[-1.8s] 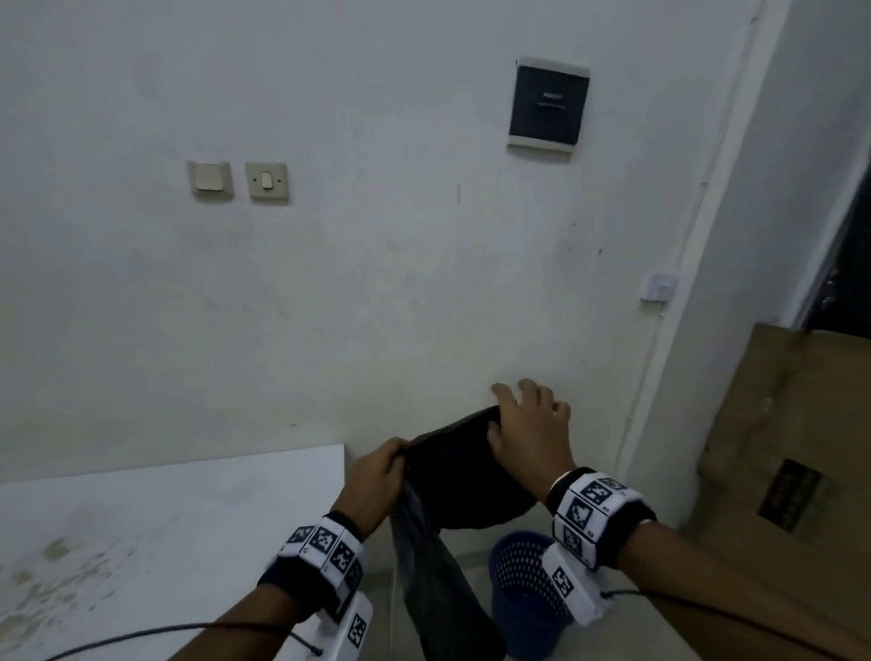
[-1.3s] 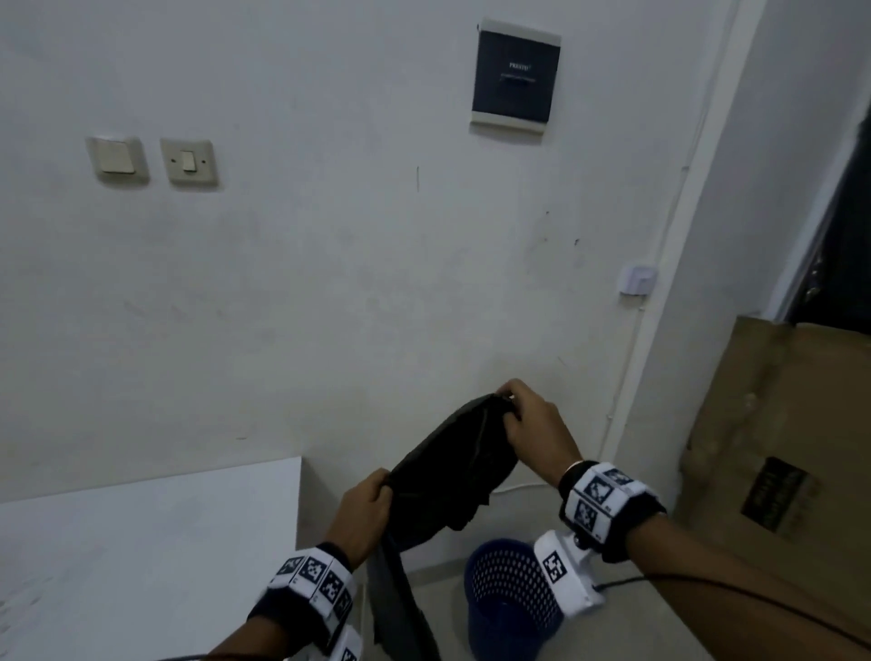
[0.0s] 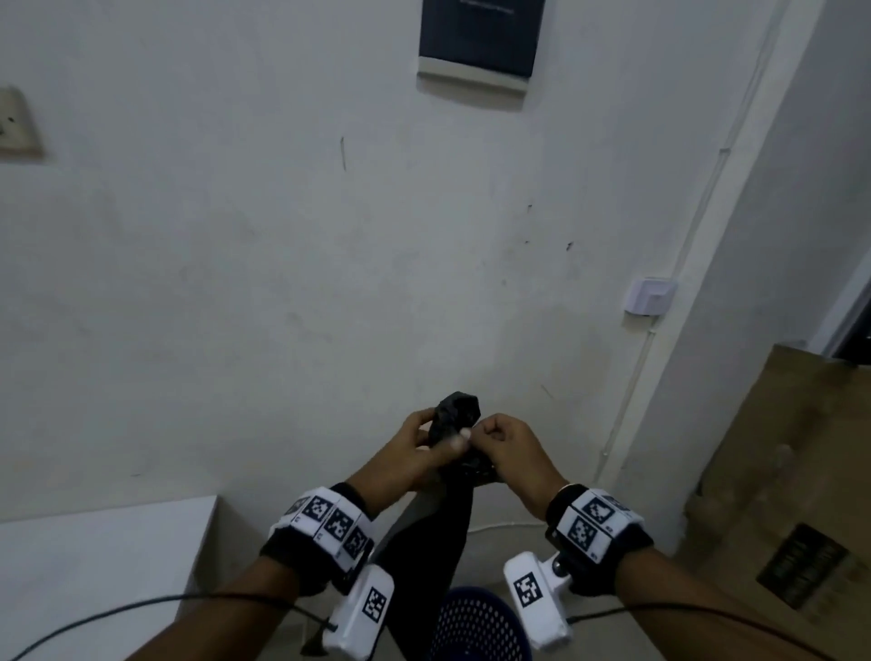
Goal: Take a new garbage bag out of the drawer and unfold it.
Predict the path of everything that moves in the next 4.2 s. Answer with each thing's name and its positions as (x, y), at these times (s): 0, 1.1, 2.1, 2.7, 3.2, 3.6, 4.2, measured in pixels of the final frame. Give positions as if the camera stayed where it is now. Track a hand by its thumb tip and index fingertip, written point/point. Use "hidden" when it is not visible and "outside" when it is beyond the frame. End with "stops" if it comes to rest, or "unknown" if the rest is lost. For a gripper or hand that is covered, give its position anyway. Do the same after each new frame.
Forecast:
black garbage bag: (435, 518) (583, 474) (513, 486) (509, 509) (529, 506) (526, 514) (517, 471)
left hand: (464, 441)/(452, 418) (415, 374)/(416, 373) (489, 389)/(479, 398) (406, 440)/(394, 432) (484, 426)/(473, 412) (523, 407)/(514, 406) (497, 456)/(485, 452)
right hand: (465, 428)/(475, 440) (660, 384)/(664, 392) (542, 382)/(531, 351) (617, 421)/(618, 415) (553, 395)/(547, 395) (523, 437)/(516, 430) (539, 452)/(526, 448)

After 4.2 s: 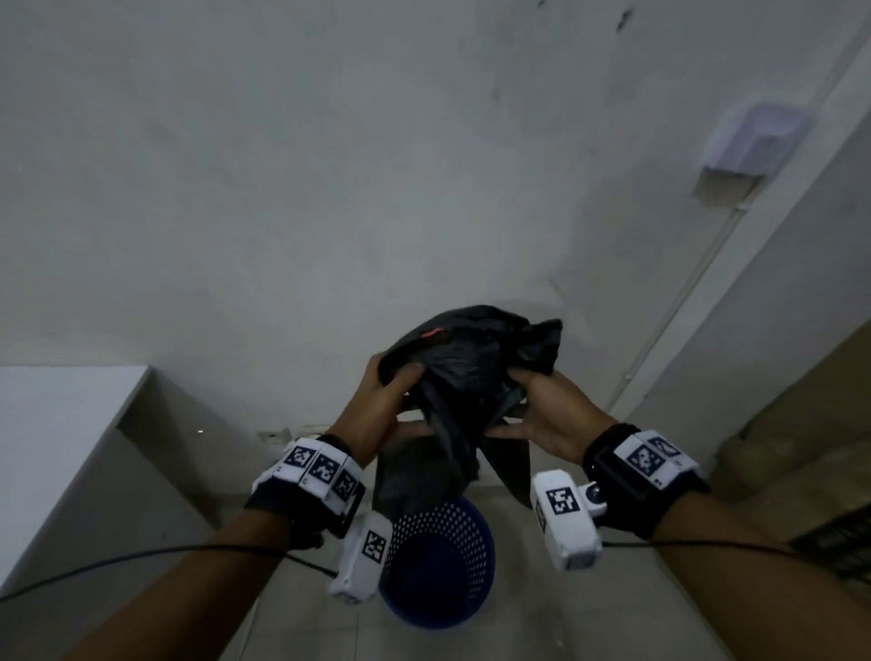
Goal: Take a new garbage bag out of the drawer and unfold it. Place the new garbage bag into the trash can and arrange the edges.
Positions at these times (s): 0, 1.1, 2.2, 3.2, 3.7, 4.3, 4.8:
black garbage bag: (460, 388) (440, 432) (454, 496) (452, 505) (423, 552) (431, 545) (421, 556)
left hand: (427, 363)/(422, 356) (411, 467)/(413, 464) (436, 555)/(406, 518) (436, 579)/(426, 535) (428, 532)/(421, 514) (396, 519)/(403, 509) (391, 510)/(405, 514)
right hand: (497, 366)/(481, 357) (446, 430)/(433, 432) (475, 475)/(462, 465) (464, 494)/(460, 485) (423, 533)/(424, 520) (474, 515)/(495, 500) (444, 537)/(444, 532)

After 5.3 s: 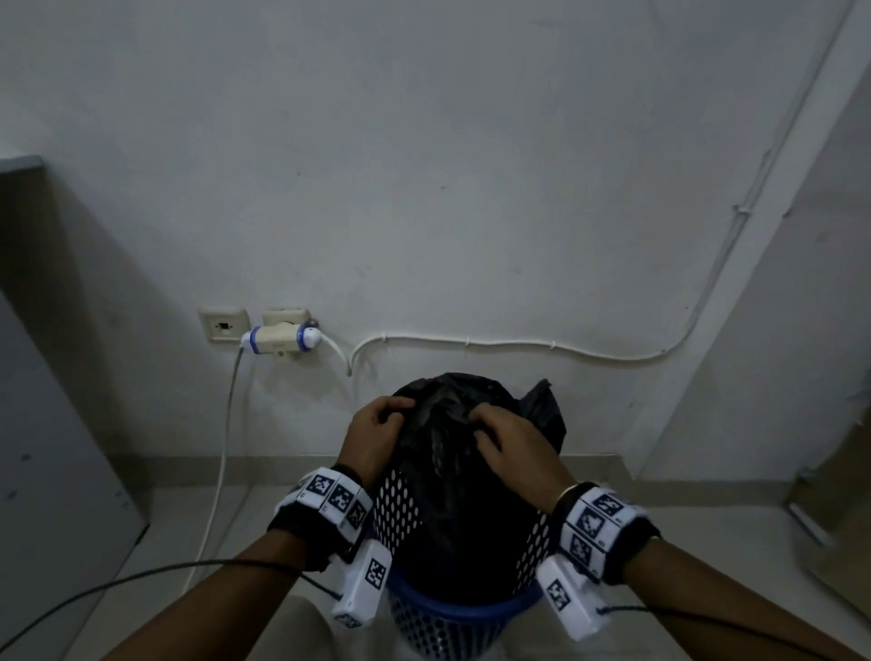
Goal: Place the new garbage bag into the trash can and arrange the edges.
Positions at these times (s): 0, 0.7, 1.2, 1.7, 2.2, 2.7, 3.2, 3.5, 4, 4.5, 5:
black garbage bag: (460, 477) (451, 492) (447, 526) (460, 546) (451, 535) (462, 503) (464, 517) (463, 513) (458, 544) (455, 506) (463, 513)
left hand: (399, 418)/(417, 410) (355, 430)/(371, 411) (383, 486)/(379, 456) (395, 532)/(374, 499) (401, 478)/(399, 473) (398, 418)/(395, 407) (362, 446)/(369, 454) (377, 510)/(373, 501) (402, 618)/(387, 602) (427, 552)/(383, 544) (369, 512)/(372, 502)
right hand: (477, 432)/(468, 424) (475, 500)/(457, 470) (462, 656)/(464, 538) (573, 528)/(570, 524) (507, 475)/(494, 474) (519, 433)/(519, 406) (544, 447)/(544, 459) (540, 499)/(539, 488) (519, 642)/(564, 525) (488, 574)/(567, 496) (569, 531)/(575, 493)

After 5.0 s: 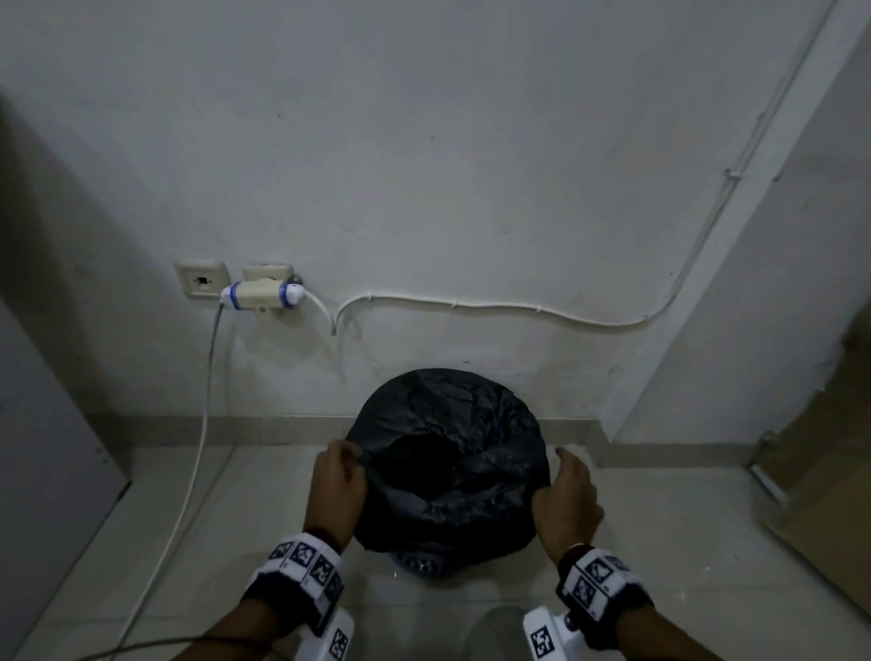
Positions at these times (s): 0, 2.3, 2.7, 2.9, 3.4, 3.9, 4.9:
black garbage bag: (446, 466) (436, 498) (434, 492) (434, 489) (434, 496) (443, 515) (450, 463)
right hand: (547, 483)/(554, 449) (481, 467)/(487, 493) unknown

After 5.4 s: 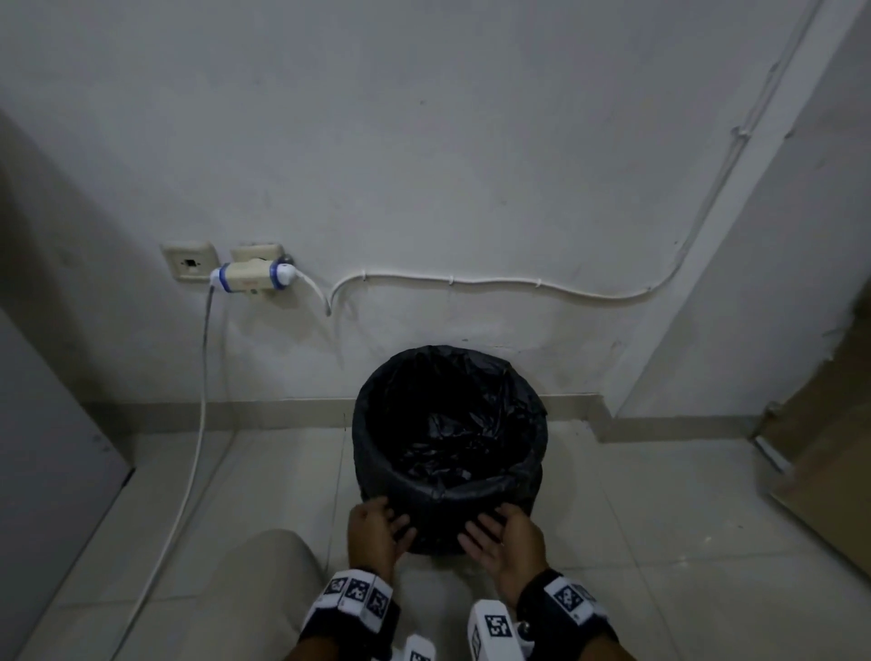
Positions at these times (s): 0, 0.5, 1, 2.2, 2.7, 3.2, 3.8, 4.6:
black garbage bag: (449, 443) (449, 434) (450, 440) (450, 428) (450, 421) stops
left hand: (384, 506)/(390, 504) (412, 502)/(417, 496) (387, 502)/(401, 489) (386, 474)/(402, 467) (392, 481)/(404, 480) (412, 454)/(404, 462) (423, 462)/(421, 454) (383, 459)/(396, 453)
right hand: (493, 509)/(489, 509) (492, 500)/(487, 497) (512, 491)/(496, 490) (501, 487)/(479, 487) (526, 472)/(496, 475) (495, 464)/(495, 454) (476, 468)/(476, 466) (495, 466)/(499, 460)

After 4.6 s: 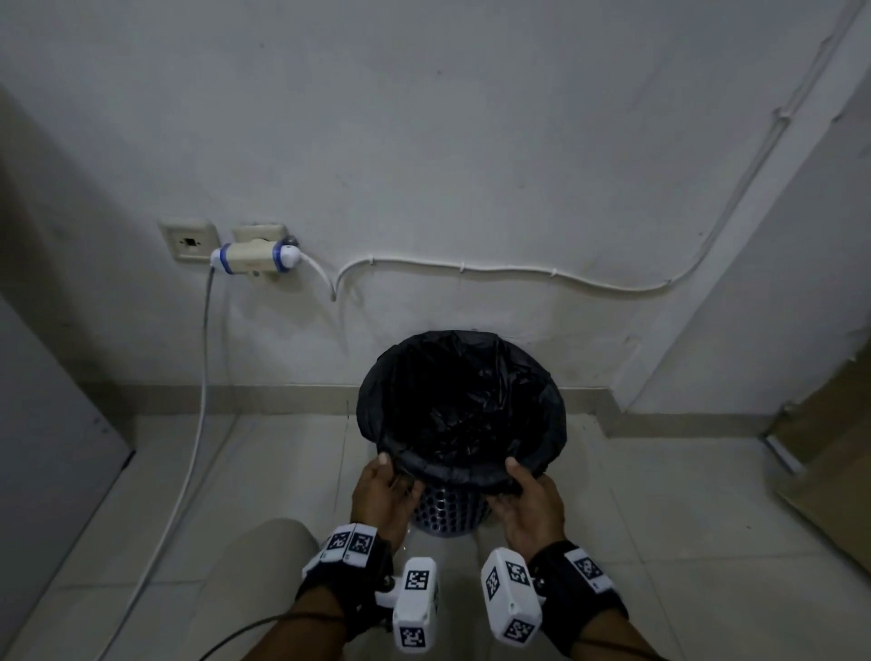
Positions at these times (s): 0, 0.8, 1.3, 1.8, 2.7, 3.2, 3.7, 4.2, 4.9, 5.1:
left hand: (388, 451)/(401, 445) (405, 436)/(410, 431) (398, 444)/(414, 446) (385, 442)/(394, 444) (385, 453)/(393, 446) (386, 449)/(402, 442) (380, 452)/(394, 445) (395, 435)/(397, 446) (404, 465)/(418, 464) (401, 465)/(409, 468)
right hand: (504, 462)/(507, 456) (516, 452)/(514, 445) (491, 456)/(496, 439) (499, 456)/(500, 438) (481, 458)/(482, 443) (488, 459)/(486, 444) (491, 458)/(490, 441) (492, 459)/(492, 441) (499, 461)/(496, 449) (498, 462)/(494, 450)

